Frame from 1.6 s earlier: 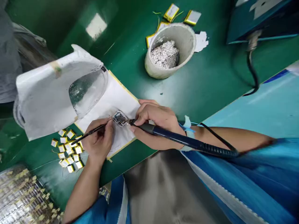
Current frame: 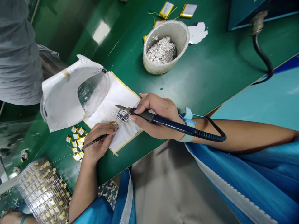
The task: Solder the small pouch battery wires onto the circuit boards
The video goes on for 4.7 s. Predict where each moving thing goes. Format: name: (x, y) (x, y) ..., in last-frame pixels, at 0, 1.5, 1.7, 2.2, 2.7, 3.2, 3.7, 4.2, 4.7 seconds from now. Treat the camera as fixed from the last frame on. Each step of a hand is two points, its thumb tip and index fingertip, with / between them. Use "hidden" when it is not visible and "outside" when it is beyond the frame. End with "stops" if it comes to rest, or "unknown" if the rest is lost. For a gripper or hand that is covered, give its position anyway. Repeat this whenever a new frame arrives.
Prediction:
blue soldering iron: (160, 121) (159, 121) (158, 120) (158, 120) (144, 126) (154, 119) (158, 124) (158, 121) (164, 118)
black tweezers: (97, 139) (98, 117) (93, 121) (97, 134) (95, 120) (92, 120) (94, 120) (93, 117) (118, 122)
left hand: (114, 132)/(115, 132) (114, 112)/(109, 113) (110, 116)/(104, 116) (114, 130)/(112, 129) (115, 116)/(108, 116) (111, 113)/(106, 114) (112, 115)/(107, 114) (113, 113)/(107, 113) (123, 124)/(120, 115)
right hand: (129, 116)/(138, 115) (132, 117)/(139, 118) (132, 116)/(140, 118) (132, 116)/(140, 118) (122, 125)/(123, 120) (129, 117)/(137, 116) (131, 119)/(138, 120) (132, 117)/(140, 119) (135, 114)/(144, 113)

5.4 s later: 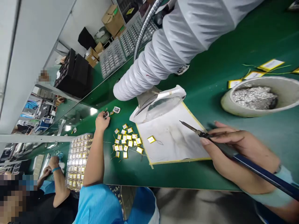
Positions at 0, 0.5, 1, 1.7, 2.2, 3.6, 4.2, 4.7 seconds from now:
blue soldering iron: (236, 157) (237, 155) outside (241, 156) (240, 157) (241, 162) (244, 161) (244, 158)
black tweezers: (154, 136) (143, 136) (161, 156) (166, 138) (171, 139) (171, 140) (148, 140) (152, 134)
small circuit board in casing: (106, 114) (147, 135) (180, 133) stops
yellow-edged pouch battery: (151, 139) (151, 139) (151, 139) hidden hidden hidden (153, 137) (169, 137)
left hand: (108, 116)/(106, 112) (145, 139)/(145, 128) (173, 159)/(170, 145) (166, 135)/(170, 134) (168, 136)/(174, 130) (169, 137)/(173, 130) (151, 139)/(153, 132) (162, 132)/(160, 130)
right hand: (199, 138)/(210, 141) (199, 136)/(210, 139) outside (196, 136)/(209, 139) (198, 139)/(209, 143) (196, 140)/(206, 145) (197, 140)/(213, 145) (202, 139)/(216, 143)

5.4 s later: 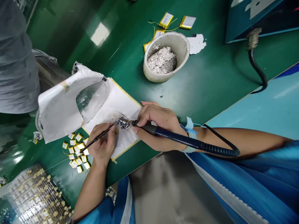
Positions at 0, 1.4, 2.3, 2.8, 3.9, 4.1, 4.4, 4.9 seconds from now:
black tweezers: (98, 137) (96, 136) (98, 135) (97, 140) (96, 127) (96, 127) (94, 135) (92, 156)
small circuit board in casing: (123, 123) (123, 123) (123, 123) (123, 123) (123, 123) (123, 123) (123, 123) (97, 147)
yellow-edged pouch battery: (115, 130) (115, 129) (117, 131) (116, 130) (117, 129) (117, 129) (31, 135) (31, 135)
left hand: (113, 127)/(110, 125) (109, 127)/(104, 127) (114, 126)/(111, 125) (114, 133)/(110, 132) (111, 122)/(107, 121) (111, 122)/(107, 121) (99, 131)/(102, 128) (98, 151)/(92, 143)

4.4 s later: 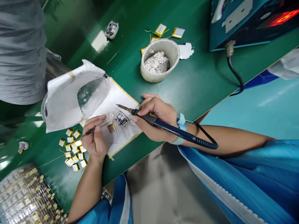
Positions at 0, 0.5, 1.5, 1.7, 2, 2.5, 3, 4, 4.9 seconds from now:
blue soldering iron: (159, 123) (159, 126) (151, 127) (159, 123) (214, 116) (162, 126) (155, 125) (155, 128) (157, 125)
black tweezers: (93, 129) (90, 150) (78, 146) (110, 123) (112, 125) (110, 137) (116, 133) (117, 130) (88, 138)
small circuit board in casing: (121, 119) (91, 146) (28, 136) stops
small circuit board in casing: hidden hidden (79, 145) (110, 128) (118, 120) stops
left hand: (98, 125)/(101, 123) (96, 146)/(91, 138) (82, 140)/(78, 134) (115, 127)/(108, 120) (122, 130)/(114, 119) (110, 133)/(111, 127) (113, 128)/(115, 120) (116, 127)/(115, 118) (96, 135)/(96, 132)
right hand: (132, 117)/(140, 118) (132, 119)/(139, 119) (129, 119)/(137, 120) (132, 118)/(139, 118) (175, 103)/(186, 97) (130, 125)/(140, 121) (129, 121)/(137, 122) (128, 123)/(135, 124) (128, 121)/(139, 120)

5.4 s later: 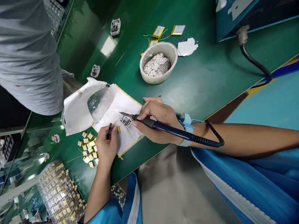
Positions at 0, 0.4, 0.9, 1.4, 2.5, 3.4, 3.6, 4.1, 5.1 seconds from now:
black tweezers: (109, 130) (106, 129) (104, 133) (105, 131) (104, 130) (103, 131) (104, 134) (103, 129) (102, 132)
yellow-edged pouch battery: (119, 129) (120, 130) hidden hidden hidden (122, 129) hidden hidden (54, 133)
left hand: (115, 128)/(114, 127) (113, 126)/(112, 121) (118, 125)/(115, 124) (118, 124)/(116, 123) (117, 123)/(114, 121) (117, 125)/(113, 124) (119, 128)/(116, 128) (117, 122)/(111, 122) (108, 127)/(110, 125)

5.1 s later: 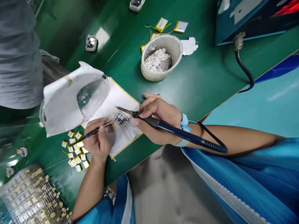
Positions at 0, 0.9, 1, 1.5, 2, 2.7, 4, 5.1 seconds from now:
blue soldering iron: (161, 124) (154, 129) (154, 127) (161, 134) (237, 130) (157, 126) (155, 129) (160, 129)
black tweezers: (93, 133) (82, 144) (81, 145) (77, 150) (111, 138) (112, 130) (114, 130) (85, 148)
small circuit board in casing: hidden hidden hidden (78, 145) (119, 120) stops
left hand: (101, 127)/(103, 123) (64, 114)/(60, 110) (70, 103)/(67, 101) (83, 144)/(76, 138) (125, 137)/(113, 125) (110, 127)/(111, 121) (113, 127)/(112, 121) (92, 147)/(91, 147)
right hand: (133, 119)/(142, 120) (128, 122)/(136, 122) (128, 121)/(136, 121) (129, 127)/(137, 128) (177, 107)/(193, 101) (128, 121)/(137, 122) (128, 125)/(135, 125) (131, 124)/(139, 122)

